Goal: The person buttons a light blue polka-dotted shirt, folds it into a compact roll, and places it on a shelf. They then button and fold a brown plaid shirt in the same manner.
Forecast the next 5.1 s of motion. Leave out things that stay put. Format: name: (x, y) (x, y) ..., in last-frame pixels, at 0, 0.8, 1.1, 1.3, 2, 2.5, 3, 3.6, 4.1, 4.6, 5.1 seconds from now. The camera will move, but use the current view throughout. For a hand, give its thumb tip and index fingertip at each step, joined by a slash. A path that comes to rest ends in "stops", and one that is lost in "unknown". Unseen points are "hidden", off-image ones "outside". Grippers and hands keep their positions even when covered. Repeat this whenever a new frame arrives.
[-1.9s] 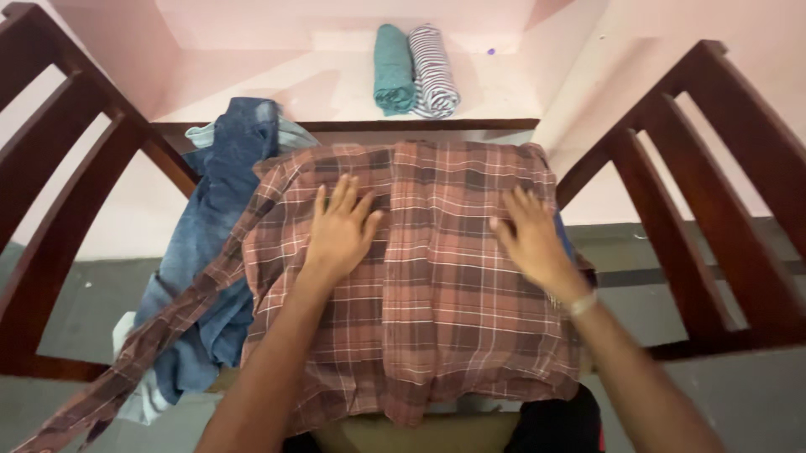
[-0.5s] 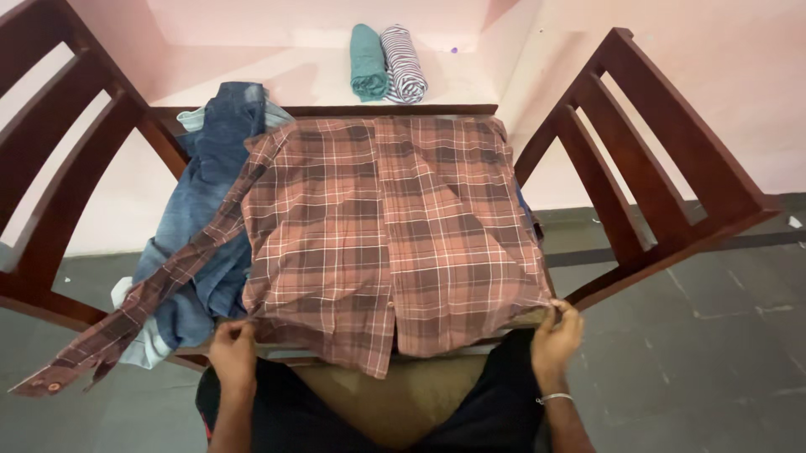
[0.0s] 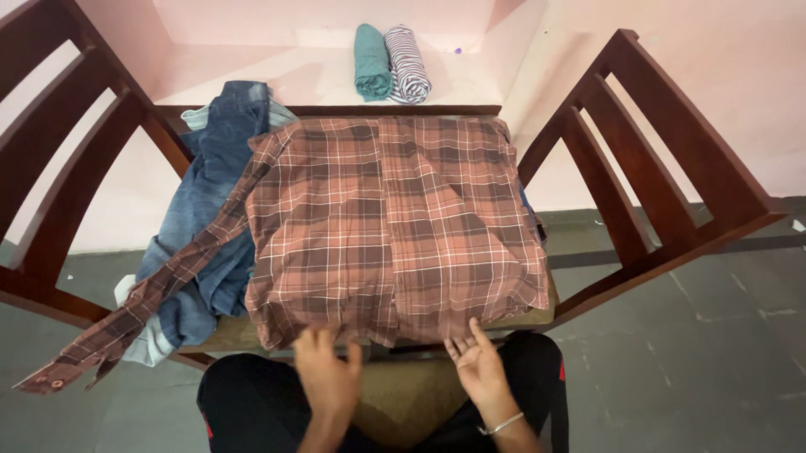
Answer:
left hand: (348, 338)/(331, 327) (419, 294)/(419, 289) (444, 294)/(444, 280) (458, 324)/(445, 315) (434, 361)/(431, 340) (409, 334)/(407, 321) (413, 300)/(405, 301) (416, 300)/(417, 303) (419, 299)/(417, 303) (421, 301)/(418, 303) (417, 299)/(412, 300)
right hand: (474, 324)/(464, 324) (559, 294)/(545, 289) (603, 286)/(588, 281) (570, 316)/(556, 304) (434, 339)/(444, 319) (429, 312)/(434, 301) (430, 302)/(429, 298) (431, 302)/(426, 298) (428, 304)/(435, 284) (429, 303)/(434, 285) (433, 312)/(436, 288)

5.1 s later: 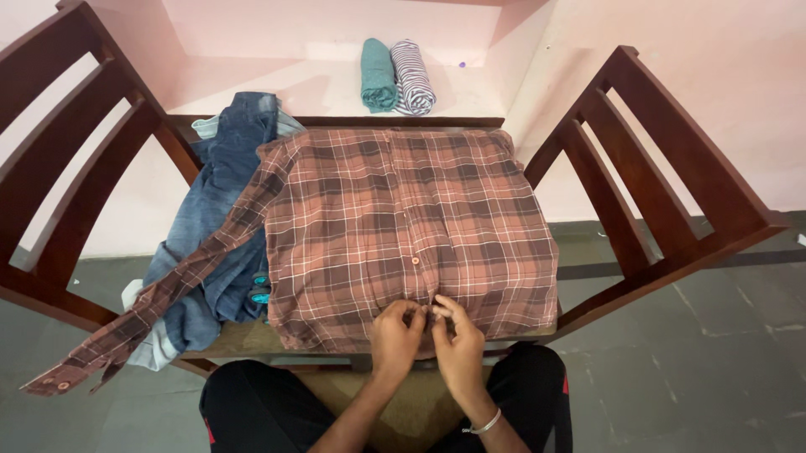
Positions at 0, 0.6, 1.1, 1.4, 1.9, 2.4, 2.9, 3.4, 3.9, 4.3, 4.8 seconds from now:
left hand: (423, 307)/(417, 308) (425, 309)/(417, 306) (423, 310)/(416, 309) (420, 306)/(420, 313) (316, 281)/(311, 278) (403, 261)/(407, 251) (417, 265)/(417, 256) (421, 258)/(420, 256) (419, 258)/(419, 256) stops
right hand: (438, 320)/(442, 297) (435, 320)/(438, 299) (432, 312)/(437, 296) (432, 311)/(437, 293) (499, 297)/(505, 281) (415, 272)/(419, 253) (432, 259)/(437, 241) (433, 259)/(435, 245) (431, 260)/(430, 248) (432, 266)/(430, 246) (428, 266)/(428, 247)

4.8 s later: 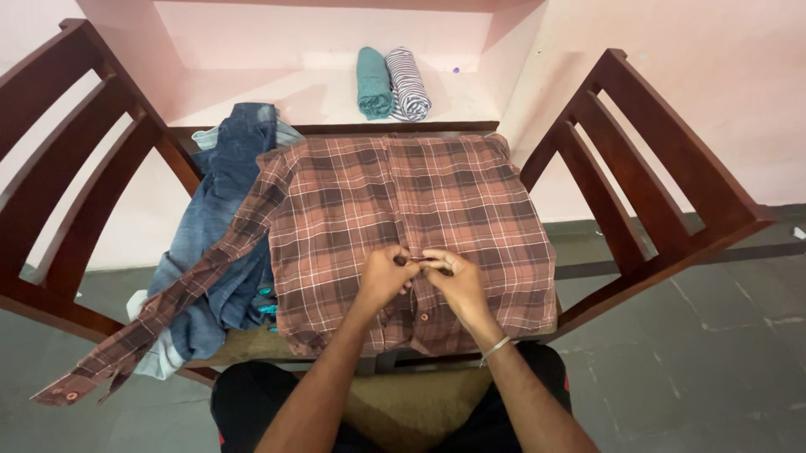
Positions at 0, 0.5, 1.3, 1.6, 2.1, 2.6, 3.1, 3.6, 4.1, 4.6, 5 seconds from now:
left hand: (416, 266)/(413, 264) (417, 268)/(408, 241) (416, 273)/(411, 257) (412, 271)/(412, 260) (411, 263)/(410, 265) (423, 273)/(413, 265) (421, 269)/(414, 259) (416, 269)/(409, 254) (416, 270)/(412, 258) (418, 267)/(416, 259) (420, 270)/(420, 266)

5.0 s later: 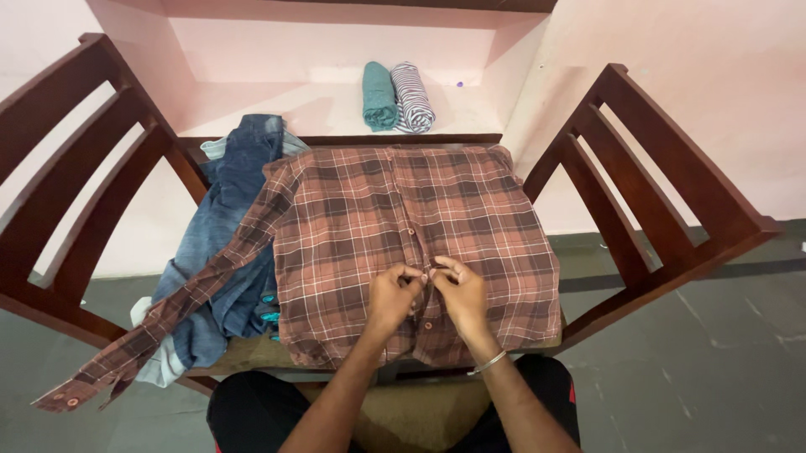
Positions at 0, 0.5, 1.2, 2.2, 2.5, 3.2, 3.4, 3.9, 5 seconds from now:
brown plaid shirt: (411, 254) (409, 254) (407, 254) (410, 257) (409, 257) (410, 251) (406, 255) (408, 283) (406, 267)
left hand: (422, 279)/(422, 275) (421, 274)/(419, 273) (423, 272)/(419, 276) (422, 276)/(403, 248) (417, 278)/(405, 249) (301, 324)/(290, 316) (296, 347)/(278, 344) (266, 368)/(262, 367) (403, 265)/(401, 261)
right hand: (434, 273)/(438, 257) (432, 273)/(433, 259) (431, 287)/(431, 256) (430, 278)/(436, 256) (428, 274)/(433, 256) (508, 296)/(519, 275) (533, 309)/(564, 286) (543, 349)/(557, 336) (419, 252)/(424, 239)

